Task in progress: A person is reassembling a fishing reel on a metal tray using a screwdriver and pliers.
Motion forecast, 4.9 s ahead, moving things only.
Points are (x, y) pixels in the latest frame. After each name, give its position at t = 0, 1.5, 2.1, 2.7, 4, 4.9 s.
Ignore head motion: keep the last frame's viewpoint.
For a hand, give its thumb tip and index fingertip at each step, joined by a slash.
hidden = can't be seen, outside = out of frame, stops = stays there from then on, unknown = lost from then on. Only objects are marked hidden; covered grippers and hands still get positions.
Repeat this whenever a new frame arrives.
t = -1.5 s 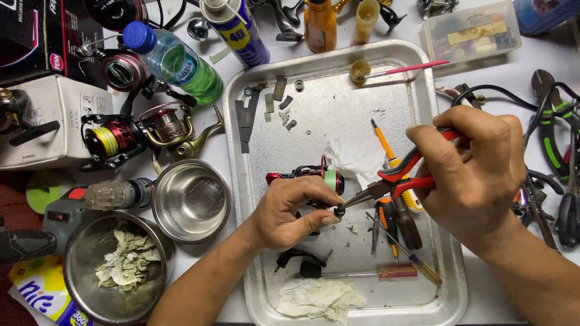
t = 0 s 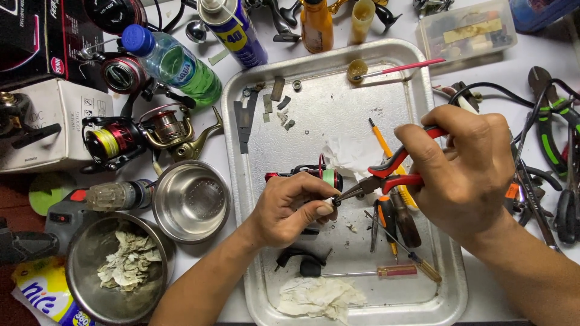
red-handled needle-nose pliers: (388, 179) (396, 183) (396, 182) (396, 162) (395, 155) (393, 145)
small black and white cylindrical reel part: (334, 202) (337, 219) (337, 222) (329, 213) (329, 219) (335, 224)
left hand: (328, 207)/(335, 194) (335, 227)/(337, 211) (335, 228)/(340, 215) (322, 218)/(333, 214) (324, 221)/(333, 213) (333, 227)/(336, 218)
right hand: (448, 142)/(404, 128) (447, 129)/(413, 122) (452, 132)/(412, 122) (448, 121)/(417, 106) (447, 127)/(416, 105) (442, 137)/(421, 110)

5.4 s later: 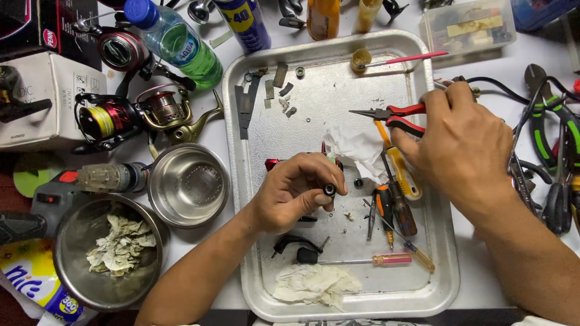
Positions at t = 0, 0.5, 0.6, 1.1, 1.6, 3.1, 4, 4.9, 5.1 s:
red-handled needle-nose pliers: (393, 116) (376, 126) (376, 126) (373, 127) stops
small black and white cylindrical reel part: (329, 189) (348, 203) (346, 200) (341, 194) (334, 183) (342, 181) (335, 183) (356, 158) (351, 162)
left hand: (326, 195)/(330, 183) (349, 212)/(350, 194) (346, 206)/(347, 192) (340, 200)/(340, 184) (335, 195)/(322, 168) (334, 185)/(332, 177) (338, 193)/(334, 174) (338, 184)/(336, 180) (342, 190)/(343, 190)
right hand: (391, 132)/(434, 106) (371, 138)/(410, 118) (371, 138)/(409, 117) (368, 140)/(406, 119) (341, 194)/(331, 176) (350, 188)/(352, 173) (345, 191)/(344, 182) (374, 160)/(362, 171) (362, 163)/(353, 169)

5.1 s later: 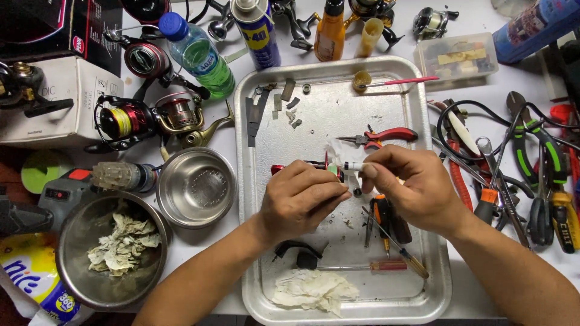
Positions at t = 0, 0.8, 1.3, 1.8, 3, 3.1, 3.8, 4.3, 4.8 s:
small black and white cylindrical reel part: (354, 166) (346, 190) (348, 194) (345, 173) (350, 187) (348, 186) (344, 189) stops
left hand: (347, 190)/(347, 190) (341, 180)/(339, 180) (338, 185)/(341, 185) (338, 178)/(340, 179) (346, 194)/(347, 180) (347, 189)/(348, 181) (339, 195)/(347, 186) (338, 194)/(345, 197) (336, 190)/(339, 195)
right hand: (365, 166)/(356, 173) (356, 189)/(346, 185) (354, 193)/(345, 187) (344, 181)/(351, 174) (357, 191)/(349, 182) (355, 188)/(347, 184) (354, 194)/(346, 186) (353, 192)/(350, 200) (356, 193)/(347, 201)

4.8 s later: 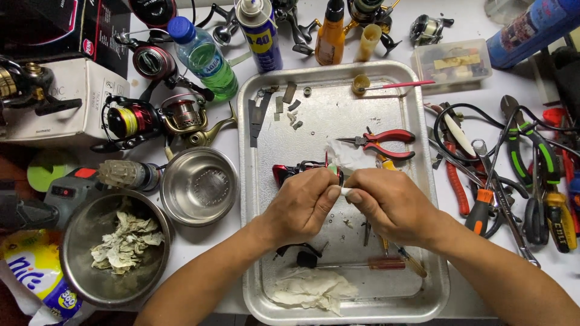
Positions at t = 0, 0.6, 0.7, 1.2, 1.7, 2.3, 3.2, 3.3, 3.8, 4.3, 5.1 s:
small black and white cylindrical reel part: (344, 191) (343, 184) (344, 181) (349, 186) (349, 200) (352, 208) (347, 201) (346, 201) (346, 202) (342, 209) (341, 218)
left hand: (337, 188)/(339, 193) (322, 173)/(336, 193) (327, 177)/(339, 179) (343, 184)/(348, 175) (349, 197)/(355, 188) (352, 205)/(355, 202) (347, 204)/(349, 197) (348, 205)/(348, 198) (349, 211)/(345, 204) (351, 216)/(346, 208) (352, 221)/(342, 213)
right hand: (356, 189)/(347, 198) (351, 189)/(349, 176) (352, 186)/(349, 172) (359, 181)/(347, 179) (350, 200)/(340, 194) (350, 206)/(344, 200) (347, 208)/(342, 190) (347, 205)/(342, 193) (343, 204)/(340, 194) (340, 210)/(341, 200) (340, 220)/(345, 206)

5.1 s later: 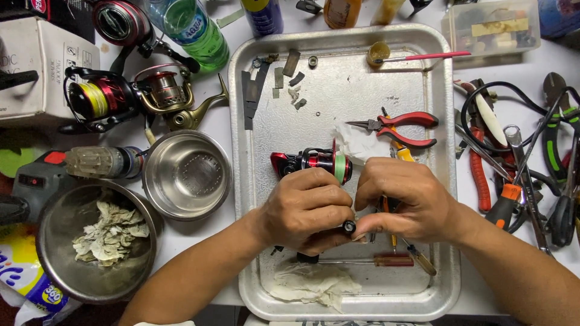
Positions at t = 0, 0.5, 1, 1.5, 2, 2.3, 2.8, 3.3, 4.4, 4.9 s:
left hand: (362, 232)/(351, 219) (358, 230)/(345, 219) (353, 221)/(334, 220) (353, 223)/(329, 222) (353, 220)/(325, 224) (350, 220)/(325, 227) (354, 225)/(326, 227) (356, 229)/(333, 227) (360, 239)/(343, 220) (363, 230)/(353, 208)
right hand: (348, 231)/(354, 212) (347, 229)/(353, 211) (346, 220)/(350, 210) (347, 218)/(350, 210) (346, 219)/(351, 211) (345, 218)/(353, 208) (345, 224)/(353, 211) (347, 225)/(354, 212) (345, 227)/(357, 211) (354, 212)/(365, 199)

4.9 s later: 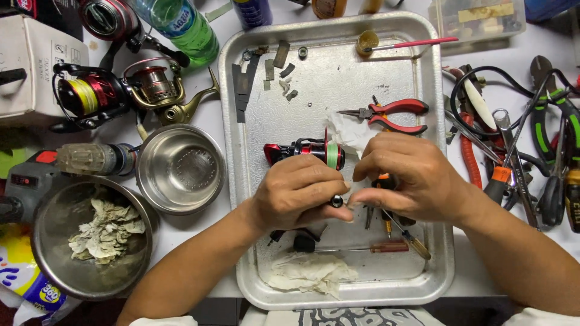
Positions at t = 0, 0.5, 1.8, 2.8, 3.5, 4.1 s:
small black and white cylindrical reel part: (336, 201) (334, 190) (310, 183) stops
thin screwdriver with amber handle: (401, 231) (404, 227) (401, 182) (393, 198) (390, 199) (388, 197)
left hand: (356, 213)/(346, 192) (350, 206)/(344, 182) (321, 197)/(322, 177) (325, 199)/(326, 183) (323, 195)/(319, 187) (321, 194)/(317, 188)
right hand: (347, 196)/(358, 183) (404, 246)/(433, 240) (408, 191)/(393, 162) (402, 201)/(391, 170) (401, 197)/(386, 183) (406, 196)/(381, 178)

